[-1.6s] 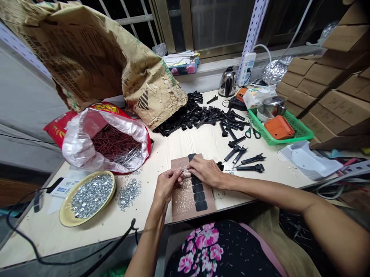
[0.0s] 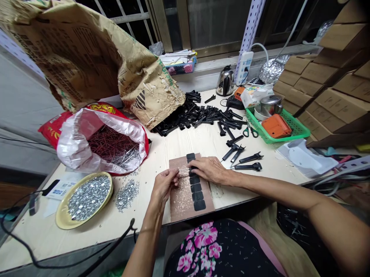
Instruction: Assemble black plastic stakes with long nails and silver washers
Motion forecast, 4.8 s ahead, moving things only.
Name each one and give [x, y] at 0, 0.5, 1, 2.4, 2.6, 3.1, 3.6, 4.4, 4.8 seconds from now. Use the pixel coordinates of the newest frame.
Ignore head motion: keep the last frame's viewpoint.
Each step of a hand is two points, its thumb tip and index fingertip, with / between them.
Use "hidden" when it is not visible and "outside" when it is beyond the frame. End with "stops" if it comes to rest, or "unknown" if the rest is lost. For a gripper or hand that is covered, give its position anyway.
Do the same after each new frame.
black stake with nail and washers: [195, 168] [199, 162] [221, 164] hidden hidden hidden hidden hidden hidden
black stake with nail and washers: [230, 152] [230, 152] [230, 152] [230, 152] [230, 152] [228, 150] [251, 151] hidden hidden
small bunch of assembled black stakes: [247, 159] [247, 159] [247, 159] [247, 159] [247, 155] [250, 157] [285, 144] hidden hidden
left hand: [182, 168]/[180, 175] [183, 165]/[184, 166] [178, 167]/[177, 162] [185, 165]/[180, 159] [213, 160]/[210, 155] [223, 157]/[221, 157] [262, 170]/[252, 167] [246, 165]/[237, 153] [219, 149]/[216, 148]
right hand: [192, 172]/[189, 166] [201, 162]/[199, 162] [204, 172]/[203, 174] [229, 157]/[227, 154] [249, 153]/[246, 145] [241, 167]/[239, 163] [279, 151]/[273, 140] [257, 147]/[249, 146] [230, 147]/[228, 145]

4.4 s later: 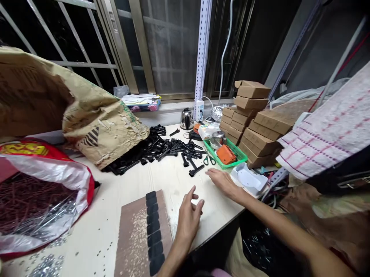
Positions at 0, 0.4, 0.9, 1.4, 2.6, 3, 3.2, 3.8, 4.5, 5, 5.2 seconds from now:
bundle of black plastic stakes: hidden [185, 175] [152, 189] [144, 187] [148, 186] [149, 185] [142, 186] [57, 253] outside [49, 268] [51, 266]
left hand: [202, 199]/[196, 187] [178, 186]/[178, 184] [162, 178]/[164, 178] [154, 178]/[152, 175] [158, 182]/[158, 179] [156, 181]/[156, 176] [151, 180]/[151, 178] [78, 237]/[70, 238] [53, 267]/[52, 266] [72, 253]/[67, 251] [71, 252]/[66, 250]
right hand: [214, 177]/[208, 177] [192, 181]/[190, 179] [187, 168]/[187, 162] [167, 170]/[167, 169] [190, 154]/[189, 152] [171, 159]/[173, 155] [151, 188]/[149, 187] [41, 218]/[38, 222] [48, 219]/[46, 221] [20, 234]/[26, 218] [31, 226]/[30, 215]

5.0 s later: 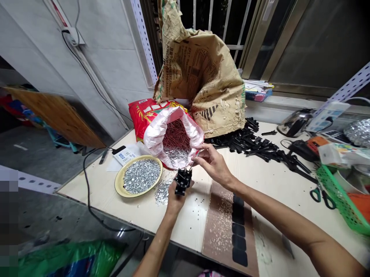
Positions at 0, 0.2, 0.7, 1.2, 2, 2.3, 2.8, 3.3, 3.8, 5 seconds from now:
bundle of black plastic stakes: [183, 182] [184, 182] [188, 185] [176, 183] [182, 181] [176, 182] [170, 179] [179, 178] [179, 176] [176, 172]
left hand: [194, 183]/[189, 179] [194, 182]/[190, 178] [186, 183]/[188, 182] [188, 186]/[183, 181] [181, 185]/[183, 180] [184, 186]/[182, 182] [182, 181]/[179, 178] [189, 182]/[184, 178] [186, 182]/[183, 177] [188, 176]/[184, 174]
right hand: [195, 159]/[195, 150] [199, 158]/[196, 149] [195, 173]/[187, 167] [186, 154]/[186, 155] [194, 161]/[191, 162] [182, 154]/[181, 154] [180, 145]/[178, 145] [189, 151]/[186, 155] [176, 160]/[172, 159] [182, 167]/[173, 161]

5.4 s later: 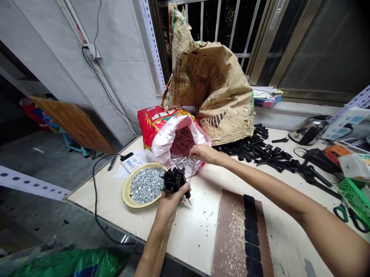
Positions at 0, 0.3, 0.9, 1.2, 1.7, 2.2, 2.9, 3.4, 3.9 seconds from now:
bundle of black plastic stakes: [176, 182] [180, 182] [179, 183] [185, 180] [198, 178] [217, 164] [218, 166] [223, 161] [228, 158]
left hand: [189, 185]/[183, 180] [193, 185]/[187, 181] [194, 187]/[187, 187] [199, 186]/[194, 184] [215, 184]/[209, 177] [230, 169]/[224, 164] [235, 171]/[229, 162] [236, 163]/[229, 156] [244, 164]/[236, 153]
right hand: [191, 158]/[190, 160] [194, 165]/[193, 168] [194, 149]/[191, 146] [199, 167]/[197, 164] [212, 172]/[208, 173] [225, 171]/[223, 159] [222, 185]/[225, 156] [231, 182]/[233, 154] [238, 174]/[240, 150]

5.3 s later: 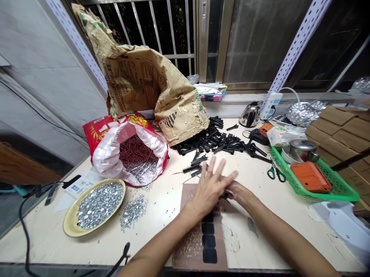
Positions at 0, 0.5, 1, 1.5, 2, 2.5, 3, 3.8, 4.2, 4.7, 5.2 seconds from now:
black stake with long nail: [225, 194] [222, 199] [208, 201] [202, 206] [181, 197] [191, 201] [194, 200] [198, 203] [202, 205] [200, 198] [203, 198]
left hand: [219, 184]/[234, 172] [164, 215]/[172, 204] [144, 203]/[147, 201] [146, 201]/[147, 202] [158, 199]/[158, 197] [165, 199]/[165, 196] [169, 197]/[169, 193] [175, 195]/[175, 194] [174, 194]/[174, 193] [177, 194]/[178, 191] [180, 193]/[181, 192]
right hand: [210, 175]/[207, 167] [212, 180]/[206, 175] [202, 199]/[195, 192] [193, 202]/[188, 202] [170, 201]/[165, 197] [174, 202]/[171, 200] [179, 199]/[177, 197] [185, 199]/[183, 201] [188, 201]/[186, 201] [186, 197]/[183, 194] [189, 196]/[189, 195]

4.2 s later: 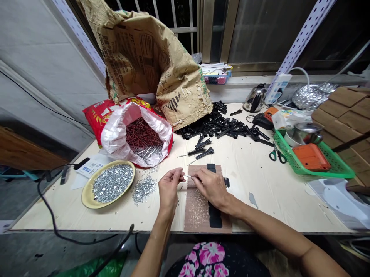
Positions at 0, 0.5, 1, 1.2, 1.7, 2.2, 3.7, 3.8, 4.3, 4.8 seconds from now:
black stake with long nail: [208, 180] [206, 174] [210, 175] [209, 176] [212, 178] [211, 174] [214, 176] stops
left hand: [182, 170]/[182, 171] [185, 170]/[185, 169] [188, 170]/[188, 169] [189, 170]/[189, 170] [191, 171]/[190, 172] [192, 168]/[191, 170] [194, 169]/[193, 170] [194, 169]/[193, 170] [195, 171]/[196, 171] [196, 171]/[196, 173]
right hand: [195, 177]/[193, 177] [194, 173]/[191, 171] [196, 173]/[196, 172] [197, 173]/[196, 173] [199, 174]/[199, 176] [197, 172]/[198, 171] [200, 173]/[199, 171] [201, 173]/[200, 171] [203, 174]/[199, 173] [203, 174]/[203, 175]

